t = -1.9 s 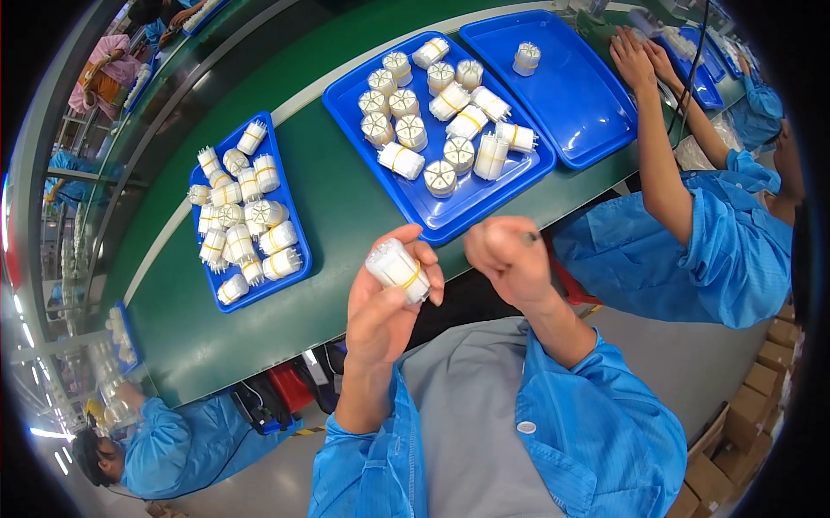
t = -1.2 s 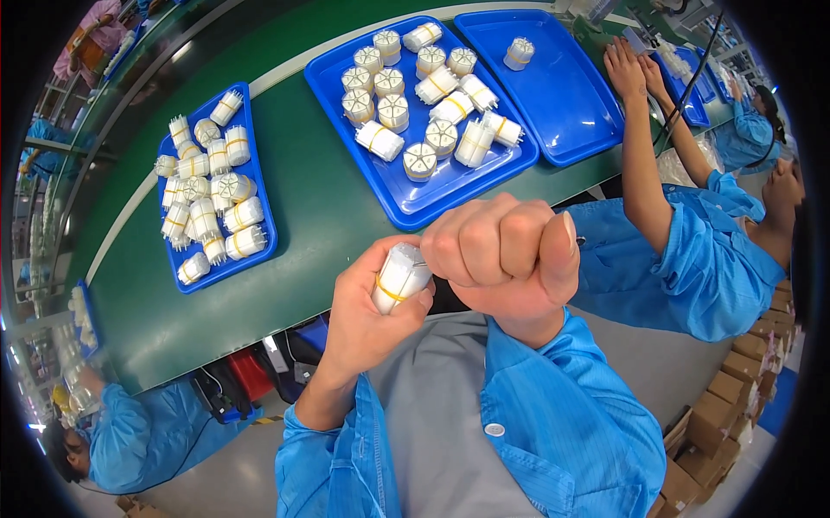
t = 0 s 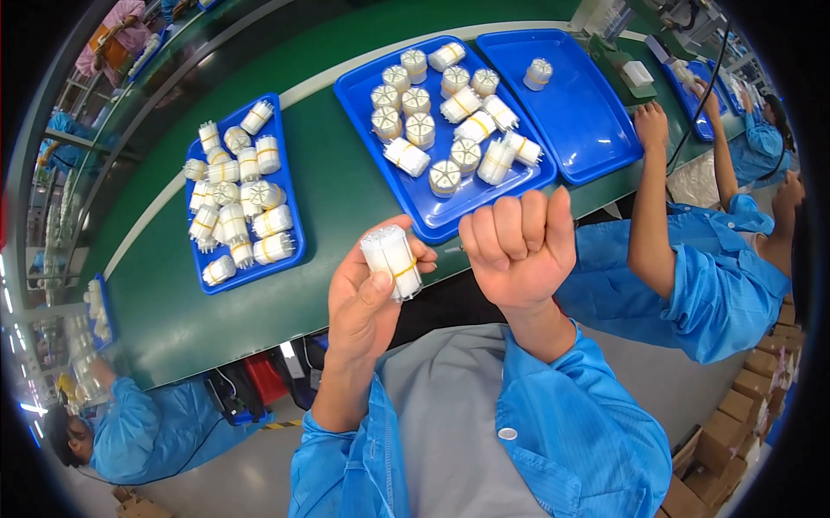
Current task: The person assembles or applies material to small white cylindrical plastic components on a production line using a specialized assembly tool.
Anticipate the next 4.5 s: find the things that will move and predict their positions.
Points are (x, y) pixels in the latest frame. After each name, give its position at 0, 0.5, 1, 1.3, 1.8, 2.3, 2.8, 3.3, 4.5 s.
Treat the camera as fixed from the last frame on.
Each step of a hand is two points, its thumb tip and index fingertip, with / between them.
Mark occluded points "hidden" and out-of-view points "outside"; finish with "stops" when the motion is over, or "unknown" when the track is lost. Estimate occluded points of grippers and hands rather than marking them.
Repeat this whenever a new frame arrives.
white cylindrical bundle with yellow rubber band: (390, 263) (400, 273) (405, 285) (407, 283) (403, 280) (401, 280) (392, 269) (388, 273) (387, 261)
thin metal hand tool with yellow-taped handle: (512, 242) (523, 254) (501, 266) (486, 251) (492, 257) (480, 257) (499, 246) (509, 255) (496, 239)
left hand: (389, 272)/(404, 220) (420, 287)/(421, 237) (433, 299)/(430, 258) (433, 294)/(430, 259) (428, 293)/(426, 254) (427, 292)/(423, 252) (400, 280)/(415, 233) (381, 280)/(410, 231) (385, 268)/(390, 224)
right hand: (570, 190)/(542, 249) (586, 220)/(539, 276) (567, 236)/(519, 286) (525, 208)/(504, 270) (539, 230)/(512, 282) (519, 224)/(504, 276) (553, 175)/(528, 240) (564, 201)/(533, 259) (552, 191)/(521, 251)

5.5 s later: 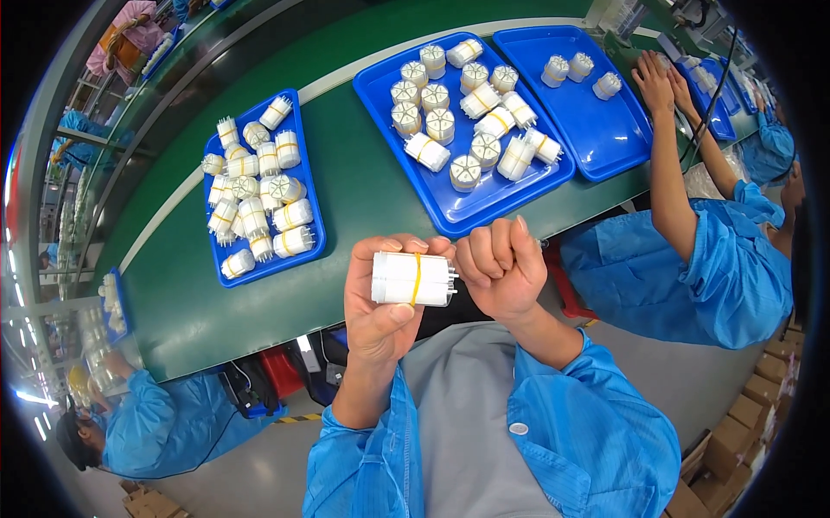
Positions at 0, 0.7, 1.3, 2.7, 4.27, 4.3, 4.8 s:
white cylindrical bundle with yellow rubber band: (412, 278) (401, 275) (367, 267) (235, 237) stops
white cylindrical bundle with yellow rubber band: (466, 172) (466, 172) (466, 172) (449, 178) (443, 271) (443, 272) (438, 264)
thin metal hand tool with yellow-taped handle: (499, 259) (494, 261) (483, 265) (509, 267) (530, 254) (528, 253) (527, 246)
left hand: (409, 313)/(392, 243) (422, 298)/(396, 239) (378, 277)/(382, 227) (464, 186)/(452, 157) (471, 279)/(459, 249) (470, 279)/(459, 249) (461, 272)/(450, 245)
right hand: (522, 217)/(511, 266) (520, 219)/(508, 268) (509, 225)/(498, 272) (524, 231)/(518, 272) (591, 231)/(545, 278) (588, 230)/(543, 278) (582, 213)/(545, 265)

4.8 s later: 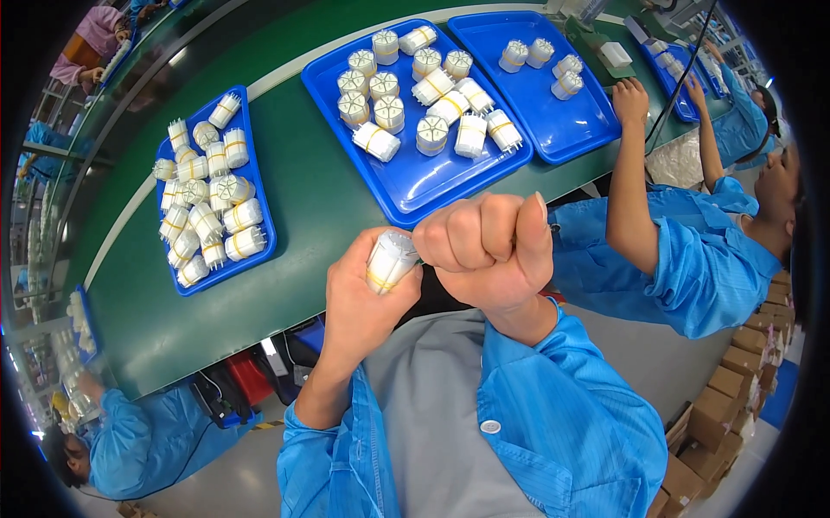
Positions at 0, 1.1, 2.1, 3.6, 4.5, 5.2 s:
thin metal hand tool with yellow-taped handle: (484, 241) (484, 226) (459, 238) (471, 246) stops
left hand: (417, 268)/(404, 240) (412, 268)/(400, 237) (401, 264)/(389, 232) (403, 270)/(393, 233) (405, 272)/(387, 236) (406, 270)/(381, 234)
right hand: (544, 204)/(505, 259) (538, 179)/(507, 240) (484, 199)/(470, 258) (529, 223)/(493, 265) stops

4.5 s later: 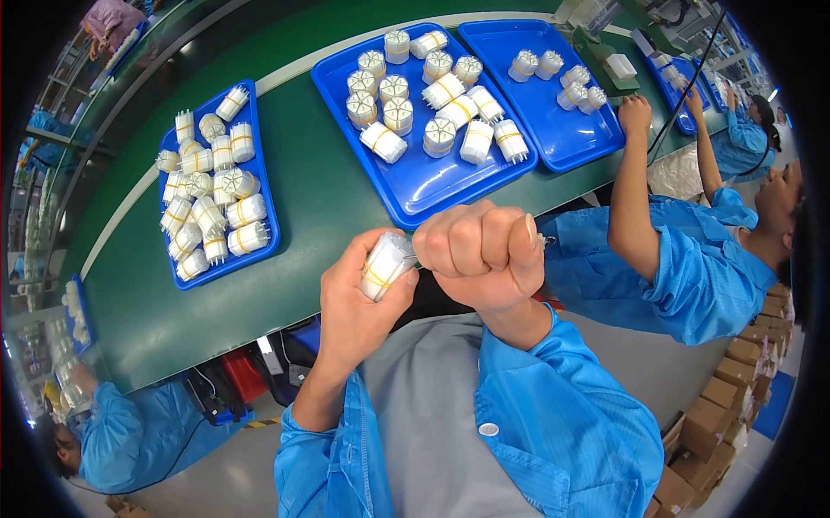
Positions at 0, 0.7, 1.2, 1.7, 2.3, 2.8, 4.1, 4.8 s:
white cylindrical bundle with yellow rubber band: (386, 265) (385, 265) (385, 264) (383, 265) (352, 254) (349, 252) (328, 249) (324, 251)
thin metal hand tool with yellow-taped handle: (479, 245) (478, 243) (466, 234) (465, 242) (467, 243) (442, 249) stops
left hand: (411, 273)/(394, 237) (412, 271)/(388, 234) (409, 264)/(387, 232) (406, 265)/(383, 232) (370, 256)/(342, 223) (358, 256)/(336, 222) (362, 260)/(314, 218) (324, 264)/(338, 214)
right hand: (535, 224)/(499, 267) (537, 220)/(499, 264) (503, 194)/(480, 249) (497, 211)/(480, 263) (494, 201)/(484, 249) (448, 217)/(452, 253) (444, 218)/(449, 251) unknown

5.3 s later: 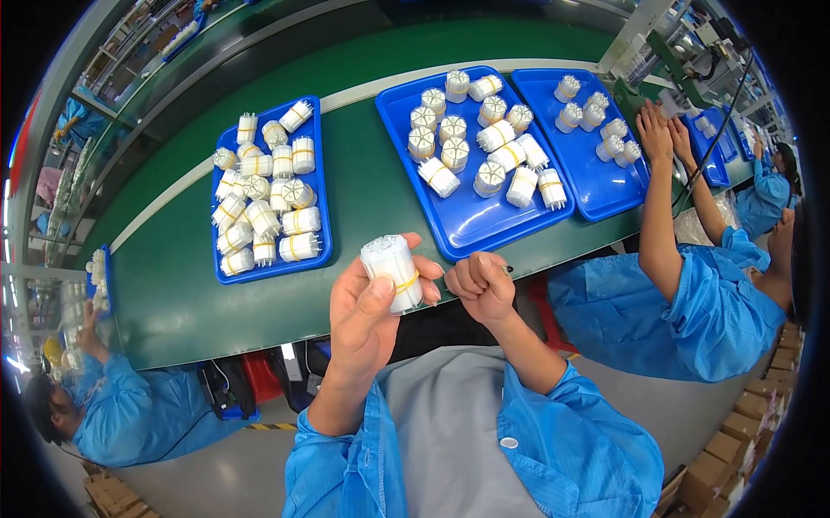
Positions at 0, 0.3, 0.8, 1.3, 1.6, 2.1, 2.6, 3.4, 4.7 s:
white cylindrical bundle with yellow rubber band: (392, 272) (403, 286) (427, 307) (428, 312) (426, 309) (423, 311) (382, 285) (213, 216) (235, 163)
white cylindrical bundle with yellow rubber band: (438, 177) (438, 177) (438, 177) (438, 177) (438, 177) (438, 177) (438, 177) (438, 177) (431, 159)
thin metal hand tool with yellow-taped handle: (481, 280) (518, 270) (520, 278) (503, 282) (504, 285) (495, 290) (518, 258) (477, 287) (477, 280)
left hand: (383, 279)/(411, 238) (433, 301)/(426, 257) (454, 313)/(439, 284) (447, 314)/(439, 287) (448, 310)/(439, 283) (444, 313)/(438, 286) (405, 290)/(416, 267) (228, 208)/(207, 192) (443, 175)/(433, 152)
right hand: (487, 253)/(488, 286) (551, 237)/(532, 279) (576, 252)/(536, 304) (525, 242)/(513, 301) (525, 243)/(513, 297) (513, 251)/(507, 307) (565, 211)/(542, 263) (485, 253)/(483, 290) (473, 257)/(471, 289)

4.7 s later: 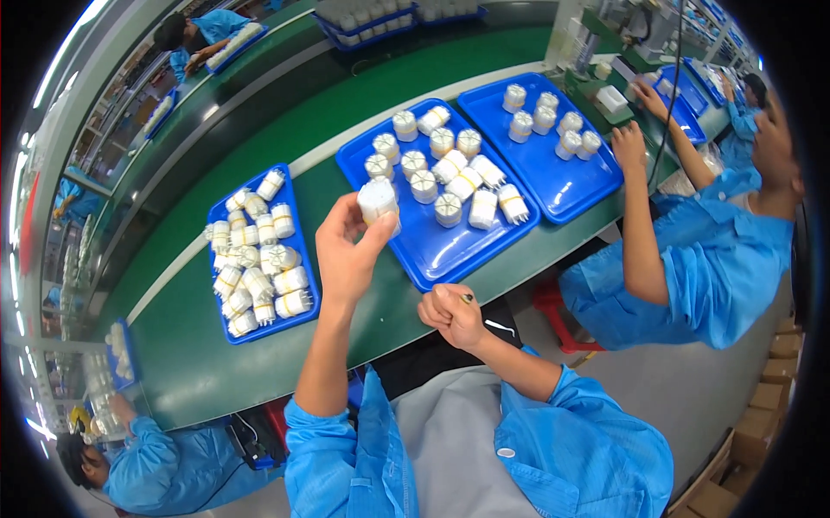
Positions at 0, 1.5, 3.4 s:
white cylindrical bundle with yellow rubber band: (379, 205) (348, 311) (349, 305)
left hand: (392, 216)/(382, 198) (365, 348)/(327, 279) (351, 311)/(348, 281)

